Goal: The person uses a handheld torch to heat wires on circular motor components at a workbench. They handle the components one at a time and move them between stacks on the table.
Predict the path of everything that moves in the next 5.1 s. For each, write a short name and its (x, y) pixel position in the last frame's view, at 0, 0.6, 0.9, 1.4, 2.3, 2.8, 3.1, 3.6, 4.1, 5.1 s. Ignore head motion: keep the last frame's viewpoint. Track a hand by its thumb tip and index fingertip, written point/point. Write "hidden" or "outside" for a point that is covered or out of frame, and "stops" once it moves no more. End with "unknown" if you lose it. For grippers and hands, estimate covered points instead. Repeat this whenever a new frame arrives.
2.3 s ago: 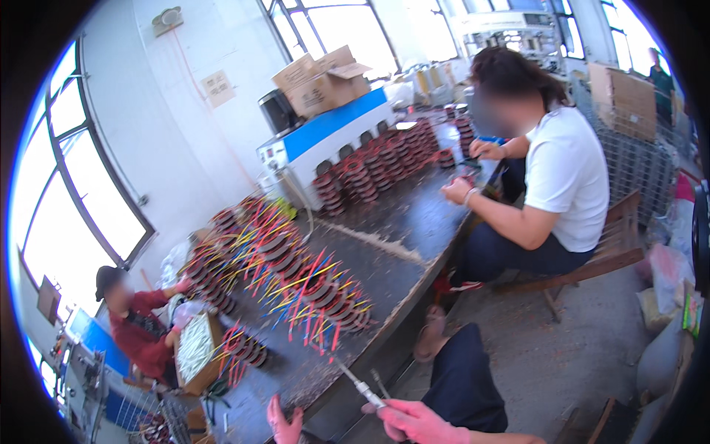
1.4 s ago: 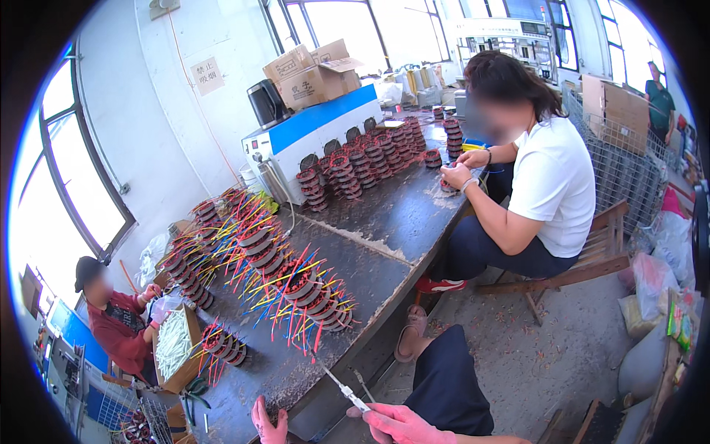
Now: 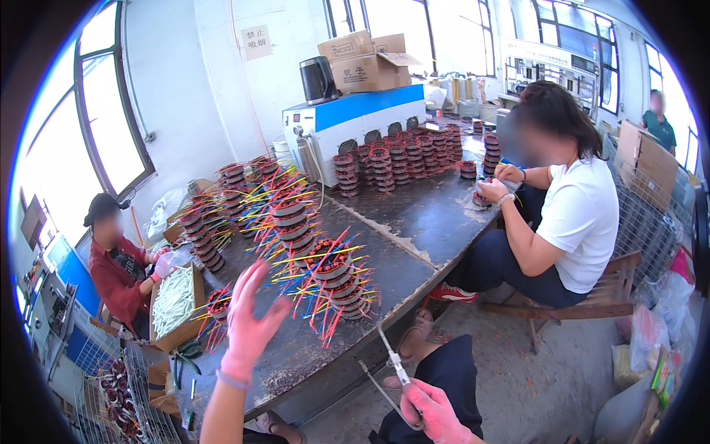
handheld gas torch: (397, 364) (416, 356) (412, 358) (333, 392) (307, 400) stops
round motor stator with colored wires: (330, 260) (334, 261) (285, 265) (249, 378) (257, 381) stops
left hand: (286, 306)/(266, 268) (338, 283)/(327, 233) (299, 302)/(282, 238) (261, 399)/(243, 360) (269, 401)/(248, 364) (269, 402)/(248, 364) unknown
right hand: (409, 387)/(389, 382) (424, 374)/(407, 384) (420, 380)/(400, 375) (344, 410)/(328, 406) (317, 415)/(305, 416) unknown

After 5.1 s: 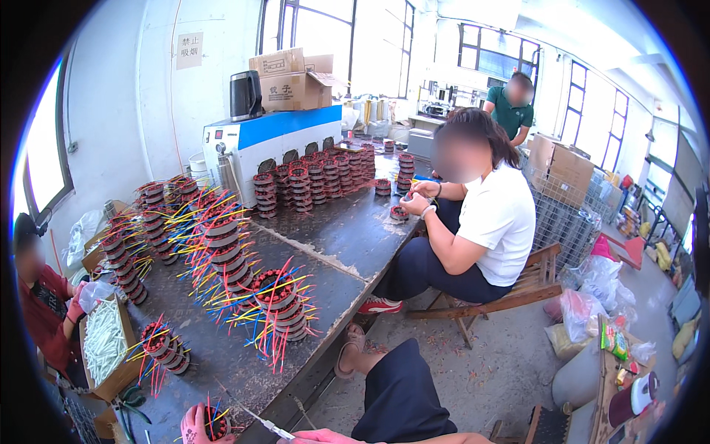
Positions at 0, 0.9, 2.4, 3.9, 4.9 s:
left hand: (229, 438)/(200, 406) (228, 438)/(198, 406) (231, 443)/(196, 406) outside/(197, 414) outside/(194, 416)

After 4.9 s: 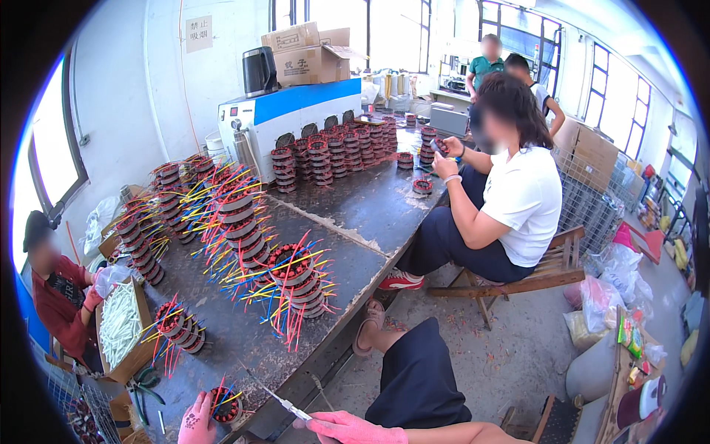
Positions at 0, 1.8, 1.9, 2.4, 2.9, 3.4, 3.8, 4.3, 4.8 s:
handheld gas torch: (293, 408) (310, 399) (312, 406) (306, 415) (302, 418) (311, 423) stops
left hand: (219, 429)/(208, 395) (238, 416)/(204, 374) (245, 418)/(213, 378) (245, 424)/(212, 387) (244, 425)/(211, 387) (246, 418)/(211, 381) unknown
right hand: (307, 423)/(293, 427) (326, 414)/(318, 419) (327, 419)/(319, 423) (317, 427)/(316, 435) (313, 433)/(312, 440) (326, 435)/(321, 436) (327, 433)/(324, 436) (325, 435)/(321, 437) (322, 434)/(316, 435)

